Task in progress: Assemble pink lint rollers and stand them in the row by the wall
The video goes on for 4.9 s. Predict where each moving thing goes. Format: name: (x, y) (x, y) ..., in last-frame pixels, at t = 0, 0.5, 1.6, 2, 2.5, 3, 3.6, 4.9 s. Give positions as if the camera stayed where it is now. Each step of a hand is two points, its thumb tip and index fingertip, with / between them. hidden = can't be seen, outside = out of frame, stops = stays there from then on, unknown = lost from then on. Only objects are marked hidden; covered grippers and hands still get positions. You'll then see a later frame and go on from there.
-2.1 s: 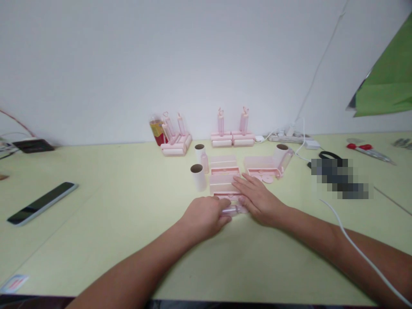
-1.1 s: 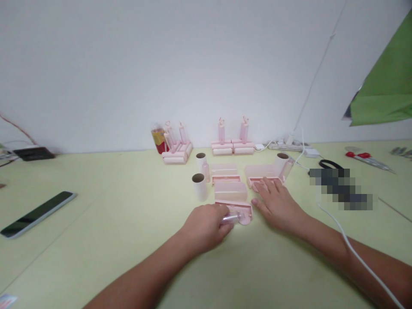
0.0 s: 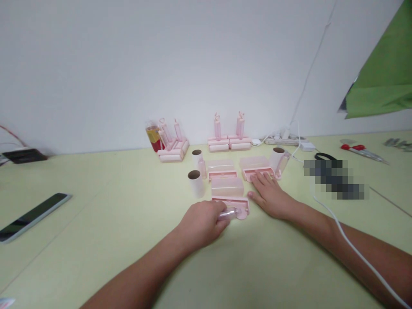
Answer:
pink roller frame: (232, 203) (228, 202) (227, 200) (226, 197) stops
clear pink handle tube: (227, 214) (223, 211) (220, 212) (219, 207) (223, 209) (220, 212) (219, 210) (254, 221)
pink round end cap: (241, 214) (239, 212) (239, 210) (236, 204) stops
pink round end cap: hidden hidden (225, 217) (226, 210) (226, 206) (224, 205) stops
left hand: (227, 220)/(221, 220) (224, 217)/(221, 213) (219, 221)/(216, 215) (219, 213)/(215, 211) (224, 217)/(220, 212) (223, 220)/(221, 214) (224, 219)/(218, 217) (254, 244)/(251, 235)
right hand: (250, 194)/(251, 177) (240, 211)/(235, 193) (245, 214)/(242, 208) (241, 208)/(239, 201) (242, 207)/(239, 199) (241, 209)/(239, 201) (240, 205)/(236, 196) (253, 224)/(250, 221)

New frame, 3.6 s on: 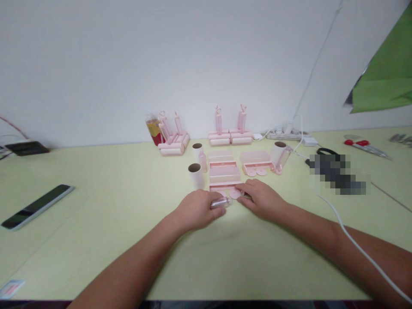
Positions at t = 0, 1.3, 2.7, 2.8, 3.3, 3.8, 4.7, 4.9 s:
clear pink handle tube: (219, 203) (252, 213) (248, 210) (245, 210) (216, 216) (191, 187) stops
left hand: (223, 211)/(218, 209) (253, 234)/(250, 226) (202, 201)/(200, 194) (207, 199)/(204, 192) (218, 213)/(214, 208) (195, 185)/(184, 186) (199, 182)/(194, 167) (204, 183)/(199, 173)
right hand: (240, 198)/(236, 189) (252, 216)/(249, 213) (240, 224)/(252, 220) (238, 226)/(250, 221) (237, 236)/(232, 221) (238, 228)/(233, 220) (239, 218)/(235, 215) (240, 212)/(234, 207)

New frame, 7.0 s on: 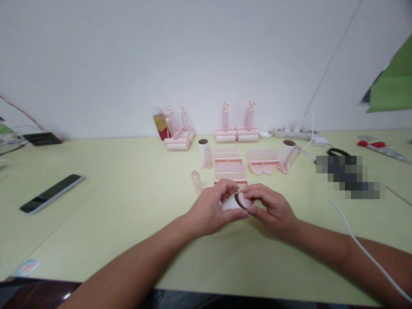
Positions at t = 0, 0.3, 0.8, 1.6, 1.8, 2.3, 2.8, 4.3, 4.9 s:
pink round end cap: (245, 201) (244, 201) (243, 203) (242, 201) (241, 199) (239, 196) (230, 187) hidden hidden
left hand: (248, 216)/(237, 195) (247, 215)/(237, 193) (247, 220)/(239, 188) (245, 217)/(238, 188) (245, 214)/(235, 187) (244, 211)/(233, 184) (237, 203)/(228, 179) (233, 221)/(245, 190) (226, 223)/(236, 209)
right hand: (248, 212)/(245, 201) (248, 214)/(245, 202) (250, 215)/(245, 203) (249, 215)/(243, 201) (249, 217)/(244, 195) (248, 219)/(251, 184) (245, 221)/(239, 188) (252, 202)/(249, 193) (252, 208)/(248, 196)

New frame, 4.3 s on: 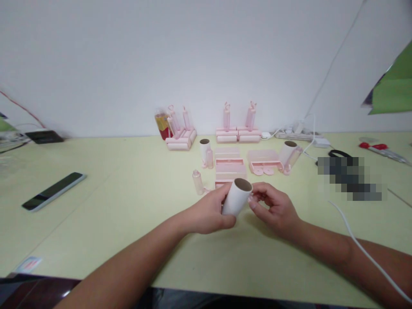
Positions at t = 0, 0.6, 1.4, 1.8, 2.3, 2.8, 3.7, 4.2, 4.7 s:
white lint paper roll: (236, 200) (233, 206) (232, 204) (219, 187) (214, 181) (220, 184) (219, 186) (222, 186) (225, 191)
pink roller frame: (227, 184) (227, 184) (227, 184) (235, 184) (238, 186) (240, 208) (247, 218) (238, 211) (239, 204)
pink round end cap: (252, 197) (248, 200) (239, 193) (222, 172) (214, 166) (220, 161) hidden hidden hidden
left hand: (233, 221)/(245, 190) (226, 223)/(236, 209) (227, 223)/(246, 203) (221, 209)/(228, 194) (220, 203)/(220, 187) (228, 182)/(224, 181) (232, 193)/(224, 181) (229, 183)/(226, 187) (236, 190)/(233, 186)
right hand: (252, 202)/(250, 194) (252, 209)/(249, 197) (250, 223)/(244, 190) (253, 194)/(246, 187) (257, 192)/(255, 191) (256, 195)/(251, 193) (253, 202)/(247, 201) (248, 200)/(246, 195) (249, 187)/(249, 191)

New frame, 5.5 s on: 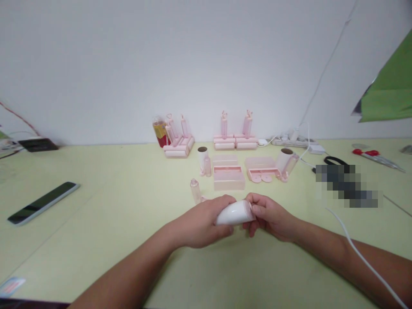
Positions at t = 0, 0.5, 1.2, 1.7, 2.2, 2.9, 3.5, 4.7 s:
white lint paper roll: (232, 214) (232, 219) (234, 225) (234, 224) (232, 214) (232, 211) (234, 210) (236, 214)
pink roller frame: (241, 216) (247, 220) (251, 221) (252, 220) (248, 212) (248, 210) (248, 210) (246, 221)
left hand: (234, 231)/(240, 214) (245, 237)/(238, 218) (240, 246)/(238, 221) (242, 244)/(235, 219) (241, 230)/(231, 211) (243, 227)/(231, 209) (244, 226)/(232, 207) (246, 231)/(240, 211)
right hand: (251, 210)/(248, 210) (252, 230)/(246, 222) (249, 235)/(254, 221) (249, 233)/(253, 223) (247, 219)/(244, 208) (247, 216)/(243, 207) (248, 215)/(244, 204) (251, 213)/(245, 203)

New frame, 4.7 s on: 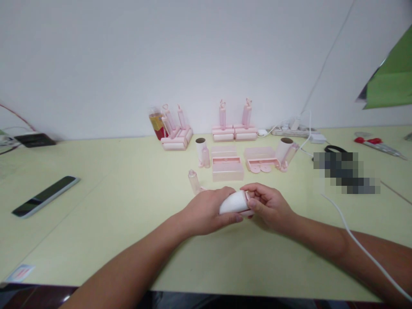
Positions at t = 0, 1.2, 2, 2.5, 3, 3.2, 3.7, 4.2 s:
white lint paper roll: (233, 203) (244, 205) (239, 213) stops
pink roller frame: (243, 209) (254, 203) (250, 212) stops
clear pink handle tube: (194, 181) hidden (193, 179) (193, 178) (200, 181) (206, 187) (214, 187) (223, 184)
pink handle plug with loop: hidden (204, 193) (204, 193) (204, 193) (209, 183) (226, 175) (258, 192) (260, 189)
left hand: (243, 219)/(237, 201) (205, 178)/(207, 175) (205, 181)/(195, 167) (197, 183)/(197, 181) (213, 185)/(211, 187) (224, 190)/(223, 189) (223, 188)/(226, 187) (211, 171)/(209, 178)
right hand: (248, 202)/(242, 193) (245, 195)/(240, 188) (247, 197)/(241, 189) (247, 194)/(243, 189) (249, 193)/(243, 189) (249, 198)/(240, 194) (253, 198)/(252, 191) (250, 195)/(249, 191)

